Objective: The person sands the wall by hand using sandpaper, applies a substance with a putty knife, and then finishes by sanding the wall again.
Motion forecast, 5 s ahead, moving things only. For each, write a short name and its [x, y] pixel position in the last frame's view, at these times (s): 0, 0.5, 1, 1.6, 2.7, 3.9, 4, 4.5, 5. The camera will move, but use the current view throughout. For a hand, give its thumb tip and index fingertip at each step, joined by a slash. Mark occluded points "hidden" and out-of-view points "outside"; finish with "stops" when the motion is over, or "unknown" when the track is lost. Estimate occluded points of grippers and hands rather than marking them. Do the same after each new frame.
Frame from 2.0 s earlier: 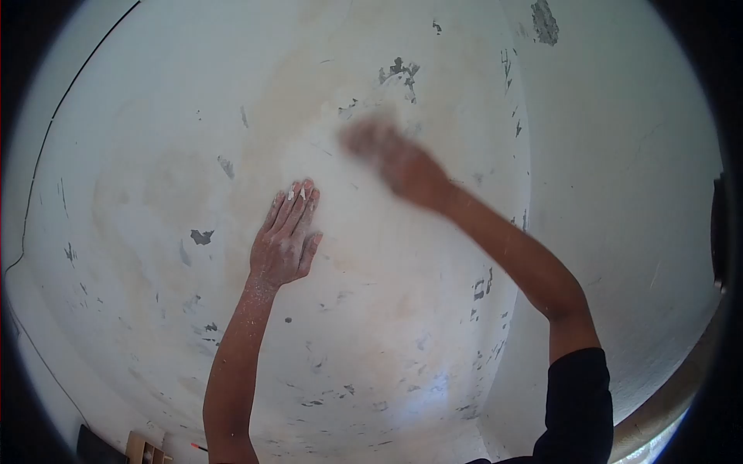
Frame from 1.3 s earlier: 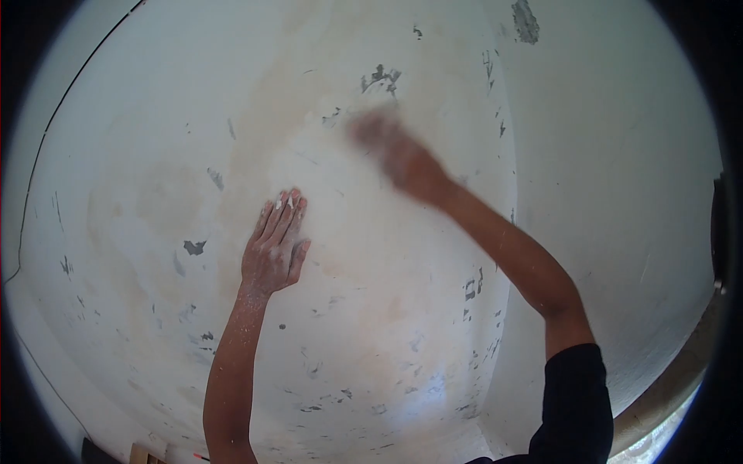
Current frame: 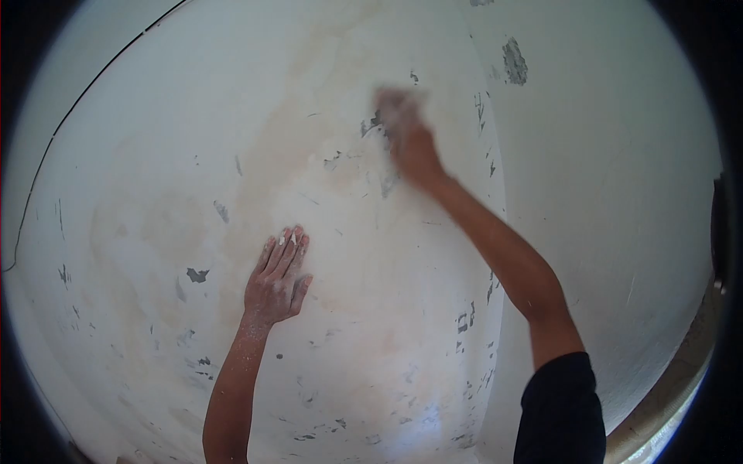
square sheet of sandpaper: [399, 107] [336, 104] [341, 32] [288, 66] [269, 160] [334, 118] [292, 175] [302, 156] [280, 242]
right hand: [396, 127]/[385, 93] [350, 128]/[314, 107] [333, 50]/[316, 30] [294, 85]/[268, 65] [296, 182]/[248, 169] [327, 170]/[298, 131] [308, 207]/[273, 180] [317, 181]/[290, 155] [300, 266]/[266, 255]

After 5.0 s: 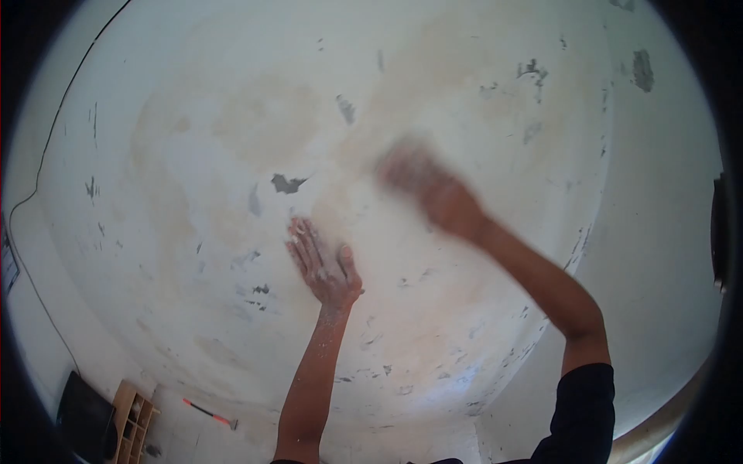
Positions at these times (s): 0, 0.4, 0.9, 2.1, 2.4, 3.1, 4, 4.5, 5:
square sheet of sandpaper: [405, 160] [364, 203] [425, 131] [300, 174] [328, 142] [338, 105] [260, 166] [289, 184] [234, 145]
left hand: [348, 245]/[307, 220] [344, 259]/[304, 234] [321, 298]/[291, 274] unknown
right hand: [421, 192]/[387, 171] [385, 227]/[351, 202] [400, 190]/[367, 155] [323, 202]/[286, 168] [333, 180]/[303, 143] [345, 145]/[315, 104] [278, 207]/[237, 180] [304, 210]/[267, 184] [252, 177]/[215, 152]

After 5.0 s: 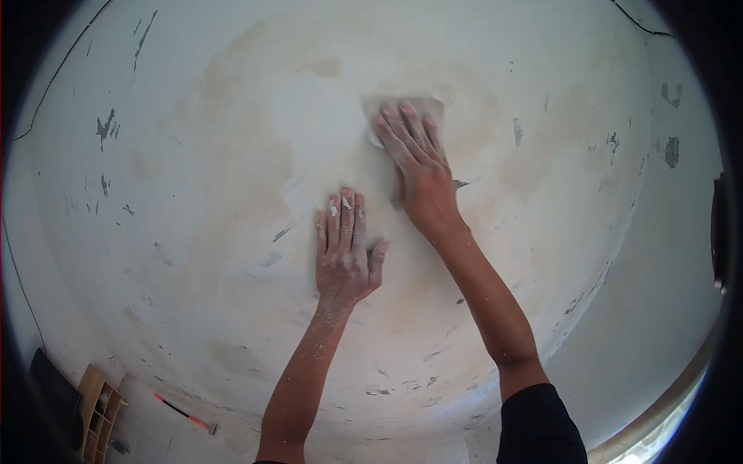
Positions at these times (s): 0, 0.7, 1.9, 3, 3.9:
square sheet of sandpaper: [404, 121] [438, 167] [565, 300] [495, 65] [319, 190]
left hand: [387, 239]/[354, 198] [383, 251]/[353, 208] [480, 125]/[481, 69] [365, 262]/[357, 207] [326, 337]/[308, 301]
right hand: [406, 164]/[382, 120] [438, 213]/[422, 170] [559, 309]/[563, 297] [471, 93]/[468, 40] [336, 223]/[292, 196]

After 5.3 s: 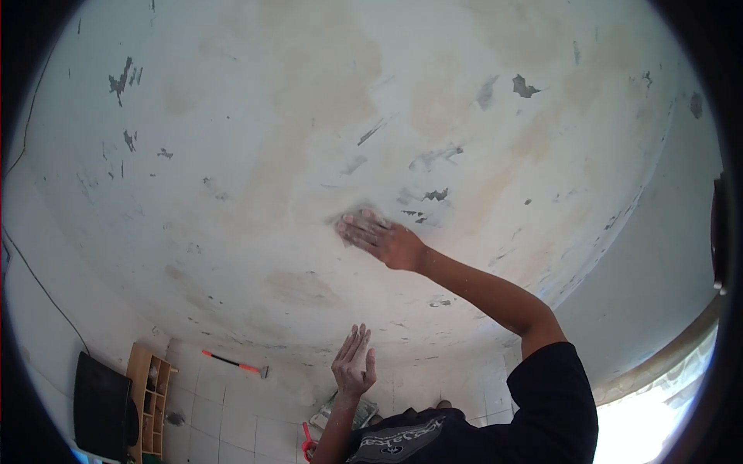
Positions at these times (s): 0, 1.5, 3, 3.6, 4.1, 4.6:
square sheet of sandpaper: [358, 224] [492, 318] [476, 117] [528, 97] [415, 148] [532, 94]
left hand: [371, 351]/[367, 331] [455, 190]/[436, 146] unknown
right hand: [371, 243]/[339, 231] [497, 322]/[492, 314] [451, 147]/[451, 108] [462, 129]/[461, 91] [422, 166]/[404, 131] [460, 120]/[464, 81]

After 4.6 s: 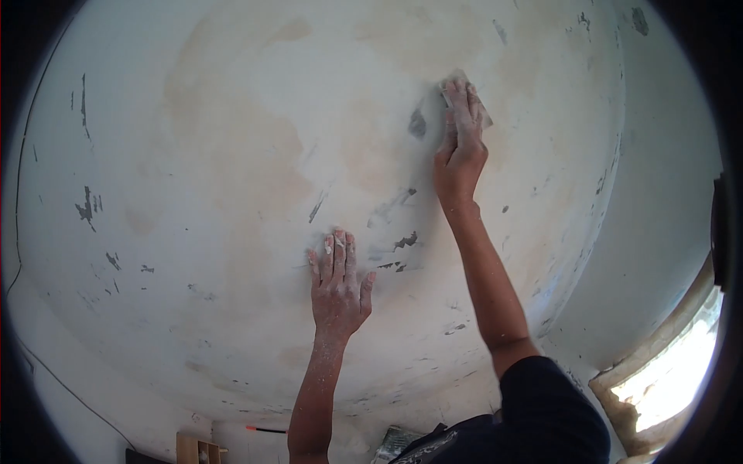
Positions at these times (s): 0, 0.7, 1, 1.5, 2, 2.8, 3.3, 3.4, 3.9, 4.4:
square sheet of sandpaper: [466, 101] [470, 122] [480, 127] [475, 311] [527, 301] [516, 118] [456, 204] [454, 209] [472, 279] [510, 181]
left hand: [371, 273]/[342, 237] [372, 275]/[344, 237] [367, 265]/[339, 227] [453, 197]/[446, 148] [408, 137]/[380, 91] [387, 253]/[366, 213] [388, 253]/[362, 216] unknown
right hand: [401, 159]/[388, 119] [424, 165]/[412, 124] [448, 172]/[445, 135] [475, 329]/[464, 313] [527, 313]/[524, 295] [505, 154]/[508, 107] [454, 229]/[439, 201] [461, 232]/[444, 209] [475, 295]/[466, 277] [538, 247]/[525, 242]

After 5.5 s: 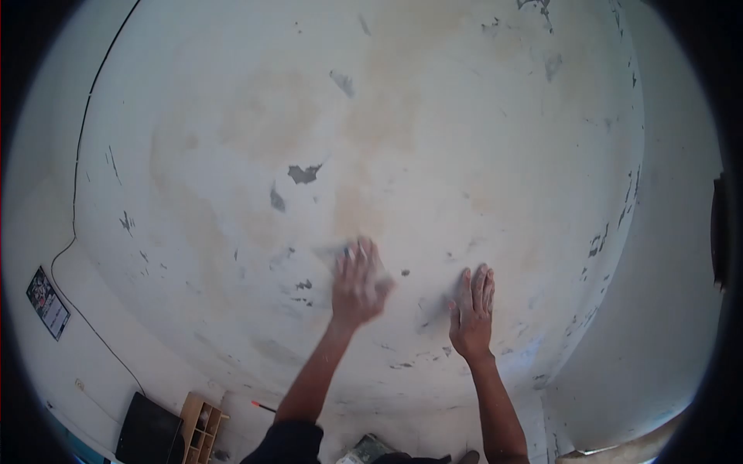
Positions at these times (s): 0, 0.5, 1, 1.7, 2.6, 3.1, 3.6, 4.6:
square sheet of sandpaper: [352, 264] [334, 209] [348, 251] [344, 224] [378, 107] [355, 115] [290, 141] [405, 163]
left hand: [391, 276]/[369, 240] [387, 244]/[361, 197] [397, 280]/[372, 239] [390, 242]/[357, 197] [445, 135]/[416, 69] [419, 149]/[391, 85] [355, 157]/[311, 106] [450, 218]/[438, 146]

